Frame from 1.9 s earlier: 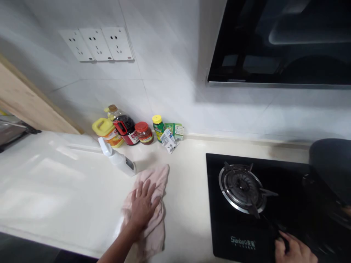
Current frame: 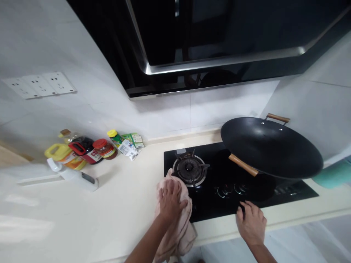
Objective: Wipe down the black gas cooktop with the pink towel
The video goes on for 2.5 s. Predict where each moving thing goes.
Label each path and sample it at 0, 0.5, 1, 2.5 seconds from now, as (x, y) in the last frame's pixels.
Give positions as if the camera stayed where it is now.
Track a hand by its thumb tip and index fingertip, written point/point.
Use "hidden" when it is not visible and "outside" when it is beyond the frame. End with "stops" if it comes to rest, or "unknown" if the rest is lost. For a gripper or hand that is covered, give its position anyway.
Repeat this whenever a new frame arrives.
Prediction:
pink towel: (174, 216) (194, 214) (191, 220) (165, 225)
left hand: (184, 200)/(180, 184) (213, 221)/(204, 198) (208, 229)/(203, 205) (170, 216)/(167, 202)
right hand: (240, 208)/(240, 204) (240, 208)/(240, 204) (241, 209)/(242, 205) (189, 231)/(184, 219)

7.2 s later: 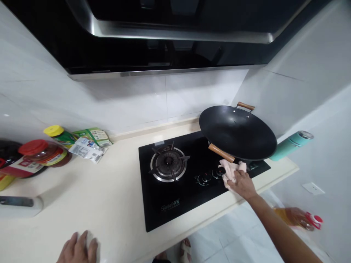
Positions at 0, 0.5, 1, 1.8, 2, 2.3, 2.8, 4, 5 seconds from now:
pink towel: (233, 173) (188, 207) (198, 204) (207, 205) (199, 215) (201, 206) (190, 212) (193, 186) (188, 198)
right hand: (230, 181)/(233, 174) (190, 205)/(194, 208) (216, 183)/(215, 181) (201, 191)/(209, 177) (200, 205)/(200, 194) (212, 190)/(213, 181) (193, 202)/(188, 193) (187, 171)/(190, 165) (183, 179)/(187, 170)

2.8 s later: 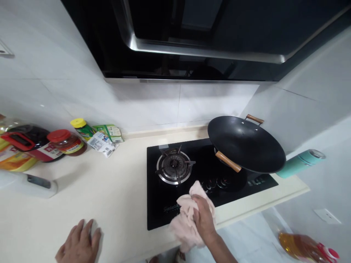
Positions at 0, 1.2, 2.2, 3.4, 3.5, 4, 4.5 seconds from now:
pink towel: (192, 216) (196, 191) (190, 202) (252, 190) (245, 194) (194, 215) (196, 204)
right hand: (196, 207)/(191, 197) (191, 175)/(195, 170) (187, 183)/(191, 174) (243, 186)/(250, 181) (237, 191)/(242, 186) (183, 219)/(182, 206) (193, 190)/(194, 176)

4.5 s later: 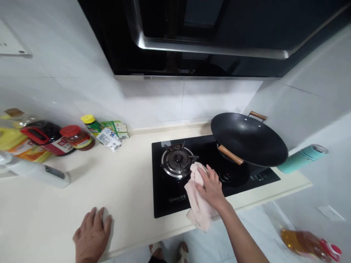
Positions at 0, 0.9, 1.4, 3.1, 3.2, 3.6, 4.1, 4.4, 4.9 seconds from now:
pink towel: (200, 196) (159, 233) (179, 203) (260, 192) (251, 185) (237, 187) (219, 172) (209, 164) (200, 188)
right hand: (197, 183)/(198, 170) (155, 231)/(150, 231) (173, 216)/(172, 199) (273, 194)/(273, 190) (262, 187)/(264, 182) (237, 181)/(241, 178) unknown

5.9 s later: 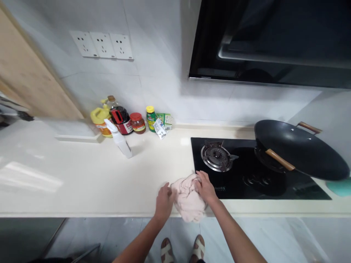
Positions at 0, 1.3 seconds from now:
pink towel: (189, 197) (176, 214)
left hand: (172, 192)/(169, 185) (178, 210)/(175, 179)
right hand: (197, 182)/(195, 173) (183, 199)/(176, 196)

